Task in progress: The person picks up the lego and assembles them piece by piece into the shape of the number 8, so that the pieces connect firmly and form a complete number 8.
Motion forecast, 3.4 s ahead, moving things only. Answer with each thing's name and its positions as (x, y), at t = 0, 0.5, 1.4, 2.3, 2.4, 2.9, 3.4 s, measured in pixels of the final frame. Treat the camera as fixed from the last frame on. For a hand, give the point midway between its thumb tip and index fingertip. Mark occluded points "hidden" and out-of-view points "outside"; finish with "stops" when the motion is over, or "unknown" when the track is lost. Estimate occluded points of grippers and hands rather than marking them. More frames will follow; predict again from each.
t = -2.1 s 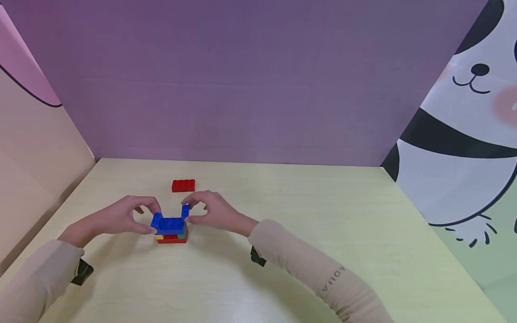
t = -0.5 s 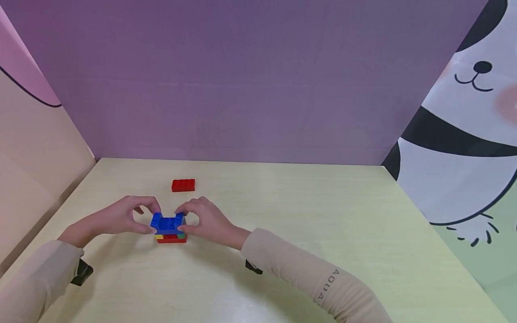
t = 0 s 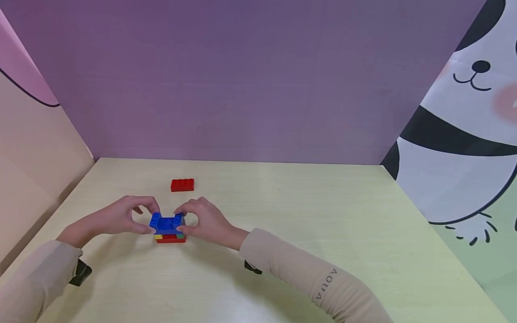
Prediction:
left hand: (172, 221) (172, 221) (172, 221) (171, 221) (170, 221) (166, 211) (168, 203)

